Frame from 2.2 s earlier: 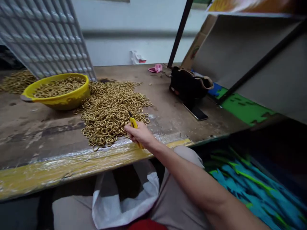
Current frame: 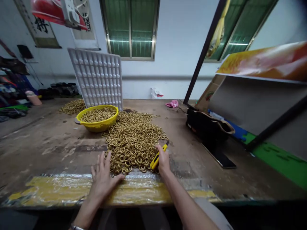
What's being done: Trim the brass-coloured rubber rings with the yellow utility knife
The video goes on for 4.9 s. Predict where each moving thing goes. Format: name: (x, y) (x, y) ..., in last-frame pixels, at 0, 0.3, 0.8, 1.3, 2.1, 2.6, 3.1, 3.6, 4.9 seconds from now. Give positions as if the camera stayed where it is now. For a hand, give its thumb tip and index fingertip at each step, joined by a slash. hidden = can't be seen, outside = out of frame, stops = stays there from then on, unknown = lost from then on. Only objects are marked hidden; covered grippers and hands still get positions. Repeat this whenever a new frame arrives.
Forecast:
yellow utility knife: (158, 158) (152, 158) (165, 153) (182, 154) (181, 152) (181, 153) (170, 156) (147, 172) (132, 195)
large pile of brass-coloured rings: (133, 141) (132, 137) (136, 137) (135, 141) (135, 146) stops
handful of brass-coloured rings: hidden hidden hidden hidden hidden hidden hidden (119, 184) (115, 211)
left hand: (122, 170)/(111, 151) (140, 175)/(131, 151) (142, 158)/(139, 146) (178, 136)/(176, 132) (156, 141)/(155, 137) (157, 148)/(155, 144) (136, 194)/(138, 191) (119, 185)/(120, 189) (112, 212)/(118, 217)
right hand: (157, 145)/(157, 150) (149, 145)/(148, 144) (164, 140)/(158, 139) (185, 139)/(176, 143) (184, 138)/(179, 142) (184, 137)/(179, 142) (166, 143)/(161, 147) (135, 169)/(139, 171) (120, 203)/(124, 211)

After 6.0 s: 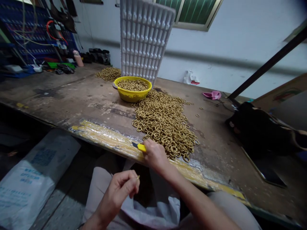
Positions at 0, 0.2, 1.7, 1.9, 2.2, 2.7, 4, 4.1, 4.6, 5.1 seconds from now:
yellow utility knife: (141, 148) (137, 145) (158, 156) (170, 146) (143, 155) hidden (170, 159) (174, 154) (159, 156) (178, 156)
handful of brass-coloured rings: (138, 178) (127, 171) (152, 169) (156, 178) (146, 178) (135, 179) (162, 192) (159, 181) (146, 177) (152, 166)
left hand: (137, 180)/(133, 196) (127, 168)/(130, 169) (154, 175)/(149, 182) (157, 182)/(150, 190) (141, 172)/(141, 173) (141, 165)/(143, 163) (160, 191)/(156, 201) (159, 187)/(155, 197) (153, 165)/(154, 169) (161, 166)/(158, 160)
right hand: (148, 150)/(145, 149) (141, 147)/(141, 147) (167, 157)/(164, 158) (172, 151)/(169, 153) (153, 156)/(150, 157) unknown

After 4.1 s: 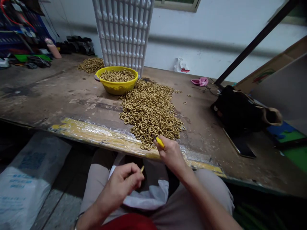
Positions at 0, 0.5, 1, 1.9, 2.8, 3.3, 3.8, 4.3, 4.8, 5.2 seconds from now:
yellow utility knife: (160, 142) (147, 146) (161, 144) (153, 153) (141, 163) (140, 151) (155, 147) (154, 150) (144, 166) (148, 158)
handful of brass-coloured rings: (142, 170) (132, 167) (137, 157) (135, 156) (132, 159) (130, 166) (137, 152) (143, 157) (136, 158) (139, 164)
left hand: (142, 175)/(138, 185) (138, 155)/(140, 159) (145, 156)/(143, 151) (141, 156)/(136, 159) (136, 165)/(132, 171) (131, 164)/(129, 168) (139, 153)/(139, 147) (143, 162)/(144, 163) (137, 161)/(137, 163) (140, 170)/(138, 176)
right hand: (158, 147)/(157, 149) (152, 148)/(150, 149) (150, 143)/(155, 147) (142, 152)/(141, 157) (148, 160)/(145, 160) (148, 151)/(143, 151) (145, 146)/(150, 149) (144, 152)/(150, 155) (148, 168)/(147, 169) (156, 157)/(153, 157)

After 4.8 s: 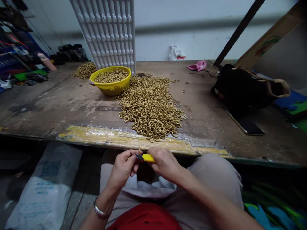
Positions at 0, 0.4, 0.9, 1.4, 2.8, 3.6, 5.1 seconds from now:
yellow utility knife: (148, 158) (151, 150) (149, 142) (161, 144) (147, 157) (160, 140) (148, 155)
handful of brass-coloured rings: (139, 151) (142, 156) (136, 166) (147, 151) (134, 156) (138, 161) (133, 156)
left hand: (139, 154)/(141, 156) (143, 161)/(143, 167) (140, 157)/(142, 154) (150, 154)/(150, 152) (139, 155)/(140, 157) (144, 161)/(143, 167) (140, 155)/(140, 158)
right hand: (152, 159)/(151, 160) (159, 148)/(156, 148) (158, 145)/(154, 144) (150, 146)/(155, 147) (153, 158)/(151, 159) (161, 141)/(163, 143) (153, 156)/(150, 155)

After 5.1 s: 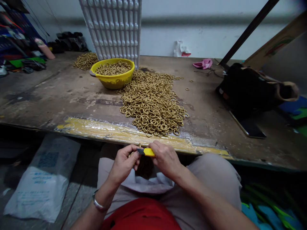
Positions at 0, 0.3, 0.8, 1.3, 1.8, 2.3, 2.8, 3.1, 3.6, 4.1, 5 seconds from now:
yellow utility knife: (148, 152) (148, 152) (148, 153) (148, 145) (149, 137) (157, 137) (148, 151) (149, 147) (151, 133) (154, 133) (147, 153)
handful of brass-coloured rings: (134, 152) (133, 154) (134, 154) (134, 175) (130, 160) (136, 162) (131, 155) (131, 156) hidden hidden hidden
brass-coloured rubber ring: hidden hidden hidden hidden hidden hidden hidden hidden hidden (146, 133) (142, 149)
left hand: (141, 152)/(141, 155) (141, 151)/(141, 155) (142, 151)/(141, 157) (135, 173)/(130, 184) (132, 150)/(138, 148) (143, 149)/(144, 149) (141, 150)/(140, 152) (143, 156)/(140, 160) (148, 174)/(148, 155) (139, 147)/(138, 143) (143, 153)/(143, 157)
right hand: (154, 153)/(150, 152) (154, 153)/(151, 152) (153, 153)/(150, 152) (153, 147)/(149, 146) (151, 139)/(151, 141) (146, 141)/(146, 144) (153, 152)/(149, 151) (158, 145)/(155, 145) (157, 135)/(152, 133) (148, 136)/(147, 139) (154, 152)/(149, 152)

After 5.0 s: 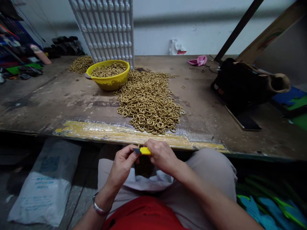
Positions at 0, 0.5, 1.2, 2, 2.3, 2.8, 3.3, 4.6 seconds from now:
yellow utility knife: (144, 151) (157, 131) (162, 124) (152, 144) (147, 148) (160, 130) (161, 125) (146, 148)
brass-coloured rubber ring: (139, 148) (140, 155) hidden hidden hidden hidden hidden hidden
brass-coloured rubber ring: hidden hidden hidden (143, 144) (141, 144) (139, 150) hidden hidden
brass-coloured rubber ring: hidden hidden hidden hidden hidden hidden (154, 132) (139, 143)
left hand: (139, 151)/(140, 155) (141, 158)/(139, 168) (144, 151)/(145, 150) (144, 147)/(142, 148) (142, 145)/(141, 147) (139, 152)/(138, 158) (143, 144)/(143, 148) (141, 147)/(141, 150)
right hand: (151, 150)/(147, 150) (162, 133)/(159, 131) (161, 126)/(162, 130) (149, 146)/(152, 152) (152, 149)/(151, 150) (164, 132)/(162, 130) (156, 130)/(157, 131) (151, 147)/(148, 146)

